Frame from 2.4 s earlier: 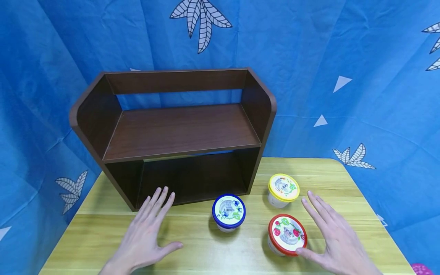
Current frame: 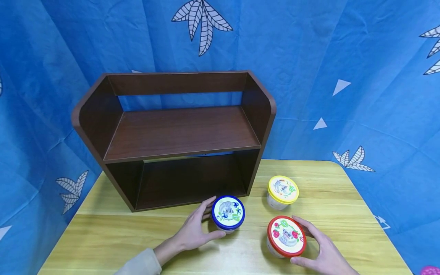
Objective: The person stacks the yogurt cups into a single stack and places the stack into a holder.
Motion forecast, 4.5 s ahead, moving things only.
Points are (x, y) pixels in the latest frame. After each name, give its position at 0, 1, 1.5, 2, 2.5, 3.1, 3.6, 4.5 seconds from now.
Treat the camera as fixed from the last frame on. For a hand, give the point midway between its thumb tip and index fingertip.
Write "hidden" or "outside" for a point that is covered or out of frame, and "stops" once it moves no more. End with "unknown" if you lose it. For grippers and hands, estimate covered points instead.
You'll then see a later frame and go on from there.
yogurt cup with red lid: (286, 237) (286, 237) (285, 236) (284, 236) (283, 233) (282, 227) (278, 222) (265, 208)
right hand: (290, 233) (290, 235) (289, 235) (289, 235) (288, 231) (288, 224) (285, 221) (273, 208)

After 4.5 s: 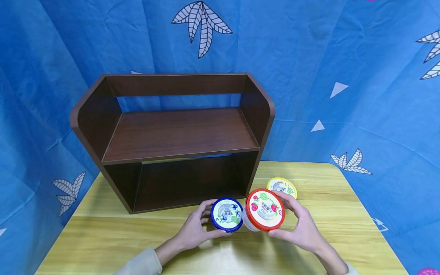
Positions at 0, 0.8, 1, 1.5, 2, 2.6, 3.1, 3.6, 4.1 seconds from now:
yogurt cup with blue lid: (227, 216) (227, 217) (226, 217) (226, 218) (225, 221) (225, 224) (225, 226) stops
yogurt cup with red lid: (263, 211) (254, 202) (253, 202) (249, 201) (241, 203) (235, 204) (233, 204) stops
right hand: (271, 210) (262, 201) (261, 200) (257, 200) (249, 202) (242, 201) (240, 201) (239, 200) (248, 199)

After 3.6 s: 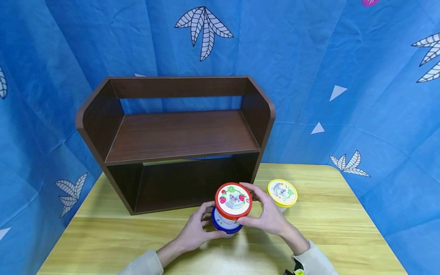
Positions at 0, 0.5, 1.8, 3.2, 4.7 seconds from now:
right hand: (240, 201) (249, 199) (295, 188) (293, 191) (287, 193)

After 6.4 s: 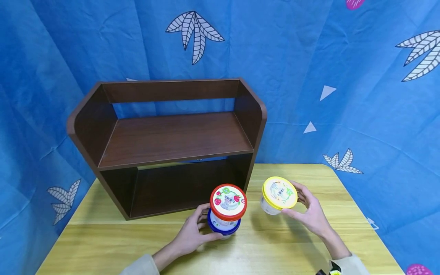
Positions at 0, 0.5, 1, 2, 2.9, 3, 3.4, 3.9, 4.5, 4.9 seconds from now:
yogurt cup with yellow lid: (278, 195) (277, 193) (273, 189) (263, 185) (247, 187) (245, 188) (242, 189) (238, 188) (234, 188) (233, 188)
right hand: (287, 195) (285, 193) (283, 189) (273, 184) (258, 185) (256, 185) (252, 186) (247, 184) (243, 182) (243, 181)

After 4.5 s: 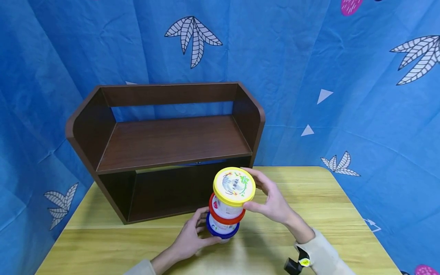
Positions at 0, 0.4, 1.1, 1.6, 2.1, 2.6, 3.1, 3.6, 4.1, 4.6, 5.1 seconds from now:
right hand: (242, 184) (241, 183) (241, 183) (241, 183) (248, 180) (266, 166) (271, 147) (269, 132) (267, 123) (263, 116) (261, 115)

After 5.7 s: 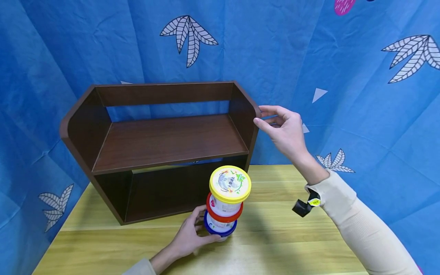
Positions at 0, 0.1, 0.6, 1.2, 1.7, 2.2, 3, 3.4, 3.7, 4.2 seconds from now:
yogurt cup with blue lid: (221, 233) (221, 233) (220, 233) (219, 233) (214, 229) (209, 230) (210, 226) (210, 221) (212, 215) (212, 204)
yogurt cup with red lid: (223, 218) (223, 218) (223, 219) (220, 217) (214, 213) (208, 213) (210, 209) (211, 203) (213, 197) (214, 183)
yogurt cup with yellow lid: (229, 189) (229, 189) (229, 190) (223, 187) (215, 181) (208, 180) (211, 172) (212, 163) (215, 155) (217, 139)
left hand: (217, 218) (217, 218) (217, 218) (216, 218) (210, 215) (205, 216) (206, 212) (207, 207) (207, 201) (207, 189)

